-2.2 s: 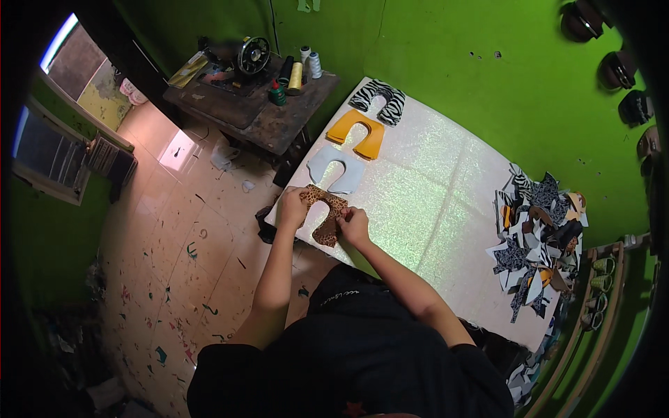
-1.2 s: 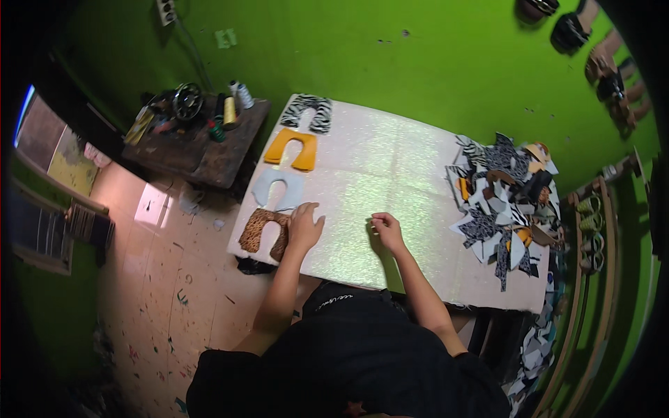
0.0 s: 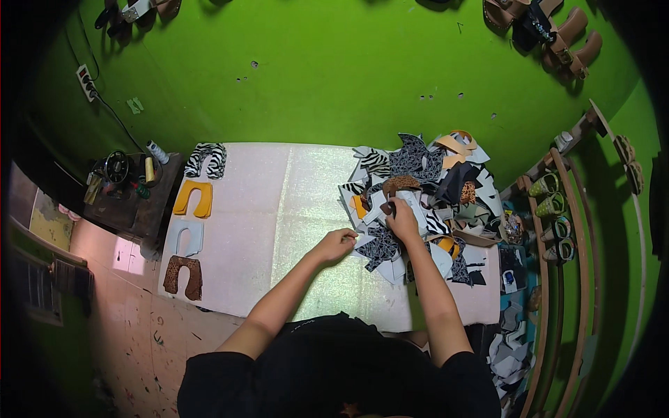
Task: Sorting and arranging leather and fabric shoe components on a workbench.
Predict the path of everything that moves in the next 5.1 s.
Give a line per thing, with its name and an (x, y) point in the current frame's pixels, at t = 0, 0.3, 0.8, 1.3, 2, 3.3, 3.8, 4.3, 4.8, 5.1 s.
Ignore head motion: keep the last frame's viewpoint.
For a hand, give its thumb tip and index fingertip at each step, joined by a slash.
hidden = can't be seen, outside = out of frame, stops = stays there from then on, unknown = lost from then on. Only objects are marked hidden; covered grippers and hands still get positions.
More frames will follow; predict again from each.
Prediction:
leopard-print upper with brown backing: (395, 189) (388, 187) (397, 195) (403, 217) (410, 221) (404, 229) (400, 239) (371, 228) (342, 257) (329, 266)
leopard-print upper with brown backing: hidden hidden (366, 193) (359, 188) (366, 210) (371, 189) (363, 200) (349, 242) (333, 269) (324, 272)
left hand: (355, 243)/(355, 238) (355, 203)/(355, 197) (365, 199)/(358, 198) (357, 184)/(349, 188) (368, 183)/(372, 186) (369, 203)/(365, 199) (359, 192)/(354, 197) (342, 236)/(342, 227) (326, 258)/(337, 256) (321, 254)/(331, 258)
right hand: (390, 216)/(394, 200) (384, 214)/(389, 206) (403, 214)/(407, 214) (411, 216)/(413, 216) (418, 217)/(417, 218) (407, 231)/(408, 229) (406, 229)/(405, 238) (373, 224)/(377, 217) (338, 268)/(342, 256) (334, 268)/(333, 255)

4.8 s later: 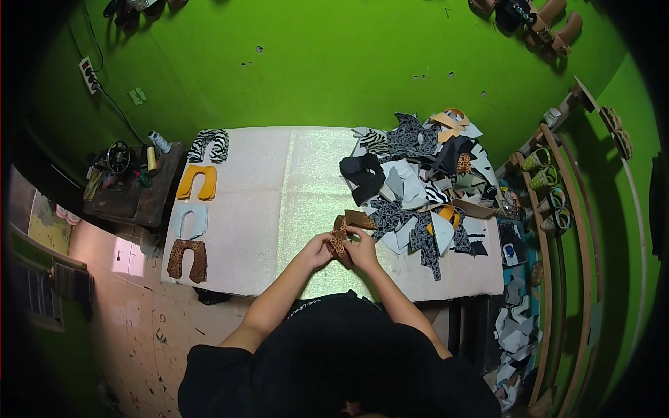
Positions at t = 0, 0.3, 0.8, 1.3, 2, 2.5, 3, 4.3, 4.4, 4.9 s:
leopard-print upper with brown backing: (348, 228) (338, 235) (310, 242) (287, 245) (263, 236) (251, 235) (250, 238) (204, 253) (203, 251) (198, 253)
leopard-print upper with brown backing: (339, 242) (331, 245) (309, 245) (285, 248) (255, 240) (244, 238) (243, 242) (200, 253) (199, 251) (194, 253)
left hand: (332, 232)/(342, 230) (327, 227)/(337, 231) (308, 222)/(315, 229) (290, 232)/(297, 228) (251, 232)/(260, 241) (233, 239)/(242, 245) (236, 242)/(242, 249) (182, 255)/(182, 250) (181, 255)/(181, 248) (191, 261)/(189, 253)
right hand: (344, 241)/(347, 229) (340, 240)/(339, 227) (319, 239)/(312, 223) (295, 234)/(291, 219) (266, 225)/(265, 221) (249, 230)/(252, 232) (244, 240)/(248, 240) (210, 253)/(215, 243) (212, 254)/(216, 247) (210, 268)/(210, 256)

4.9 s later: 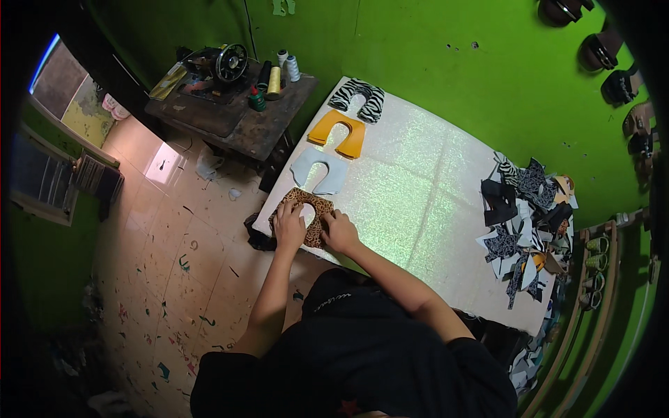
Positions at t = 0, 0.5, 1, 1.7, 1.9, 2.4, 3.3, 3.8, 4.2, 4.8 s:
brown-backed leopard-print cutout: hidden hidden hidden (510, 212) (508, 215) (489, 219) (470, 213) (478, 245) (468, 236) (441, 223)
black-backed shoe upper cutout: (498, 200) (498, 200) (498, 200) (498, 200) (498, 200) (494, 196) (484, 226) (475, 241) (463, 228) (427, 218)
left hand: (301, 217)/(302, 206) (341, 207)/(340, 197) (447, 235)/(450, 227) (482, 224)/(482, 219) (488, 216)/(485, 209) (481, 208)/(480, 206) (461, 194)/(464, 186) (472, 219)/(474, 217) (469, 227)/(472, 215) (446, 215)/(452, 207)
right hand: (323, 231)/(326, 217) (378, 225)/(375, 219) (471, 235)/(475, 228) (503, 211)/(504, 215) (499, 212)/(501, 210) (506, 215)/(508, 203) (493, 216)/(489, 213) (475, 221)/(475, 223) (476, 221)/(475, 216) (454, 207)/(444, 200)

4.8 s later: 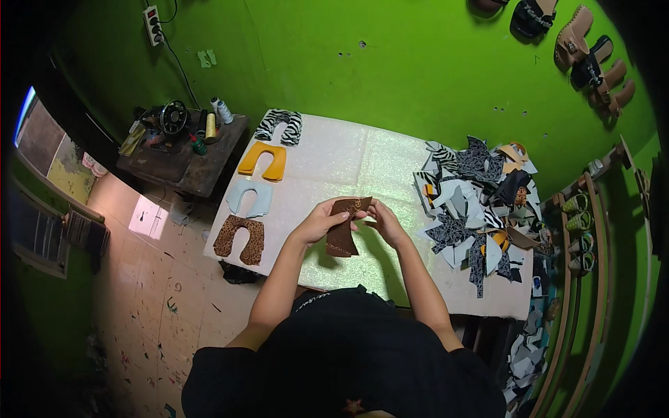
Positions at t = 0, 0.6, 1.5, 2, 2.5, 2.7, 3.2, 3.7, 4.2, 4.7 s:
brown-backed leopard-print cutout: (345, 220) (324, 218) (278, 221) (255, 232) (246, 231) (243, 231) (235, 233) (244, 233) stops
black-backed shoe upper cutout: (345, 220) (329, 219) (286, 221) (261, 233) (251, 232) (249, 232) (240, 234) hidden hidden hidden
left hand: (348, 212)/(358, 204) (319, 221)/(322, 227) (271, 232)/(279, 230) (239, 234)/(241, 227) (229, 230)/(228, 223) (226, 230)/(227, 222) (259, 247)/(254, 227) (311, 231)/(311, 216) (401, 239)/(406, 229) (444, 223)/(447, 214)
right hand: (371, 204)/(364, 200) (338, 204)/(343, 211) (301, 212)/(305, 210) (277, 230)/(278, 224) (263, 243)/(267, 229) (261, 250)/(263, 229) (263, 257)/(262, 236) (325, 235)/(325, 228) (427, 238)/(434, 231) (452, 228)/(455, 221)

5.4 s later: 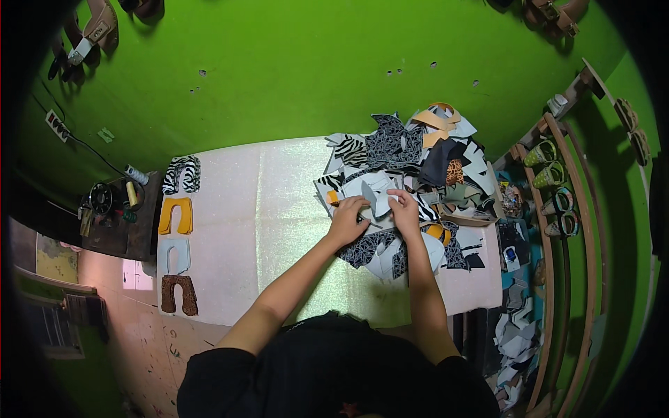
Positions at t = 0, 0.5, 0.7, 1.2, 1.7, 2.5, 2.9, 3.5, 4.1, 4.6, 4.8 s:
pale gray leather cutout: (376, 201) (381, 232) (365, 248) (337, 235) (326, 217) hidden hidden hidden hidden hidden hidden
leopard-print upper with dark backing: hidden hidden hidden hidden hidden (438, 165) (442, 159) (416, 182) (372, 214) (371, 222) (374, 223)
orange leopard-print cutout: (455, 171) (455, 171) (455, 171) (455, 171) (455, 171) (455, 171) (457, 167) (430, 174) (387, 181) stops
left hand: (367, 221)/(367, 203) (377, 244)/(377, 227) (370, 245)/(372, 233) (330, 234)/(337, 220) (327, 214)/(329, 203) (381, 235)/(388, 220) (380, 223)/(384, 213) (379, 210)/(380, 203) (366, 208)/(370, 207) (366, 219)/(366, 208) (372, 229)/(373, 218)
right hand: (391, 199)/(388, 193) (387, 229)/(382, 215) (374, 240)/(369, 230) (395, 216)/(401, 210) (387, 214)/(392, 206) (408, 224)/(412, 215) (434, 172)/(446, 162) (407, 200)/(407, 197) (381, 231)/(382, 235) (381, 228)/(379, 222) (375, 223)/(379, 214)

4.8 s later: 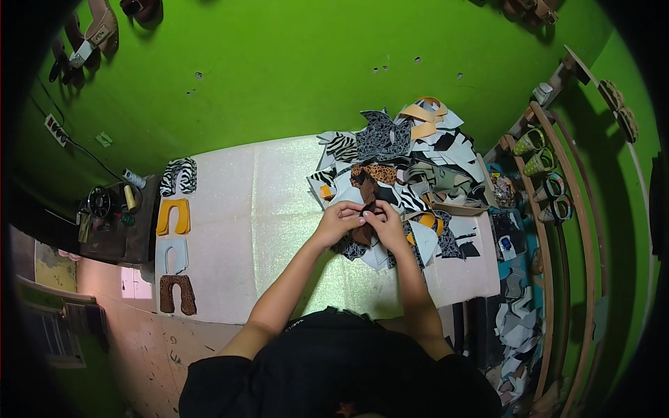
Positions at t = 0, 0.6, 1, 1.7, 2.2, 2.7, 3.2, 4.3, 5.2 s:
leopard-print upper with dark backing: (365, 214) (364, 223) (363, 227) (347, 228) (299, 235) (283, 243) (244, 246) (234, 251) (203, 279)
brown leather cutout: (366, 189) (364, 197) (364, 199) (377, 213) (378, 216) hidden hidden hidden hidden
left hand: (363, 219)/(363, 209) (365, 227)/(365, 216) (358, 223)/(362, 215) (347, 219)/(349, 209) (297, 232)/(297, 216) (274, 247)/(281, 229) (220, 247)/(239, 230) (222, 264)/(217, 258) (181, 285)/(187, 281)
right hand: (366, 213)/(369, 205) (372, 215)/(368, 214) (371, 218)/(367, 215) (386, 211)/(386, 209) (383, 206)/(386, 202) (280, 261)/(275, 249) (253, 262)/(247, 246) (225, 268)/(218, 229) (197, 280)/(199, 277)

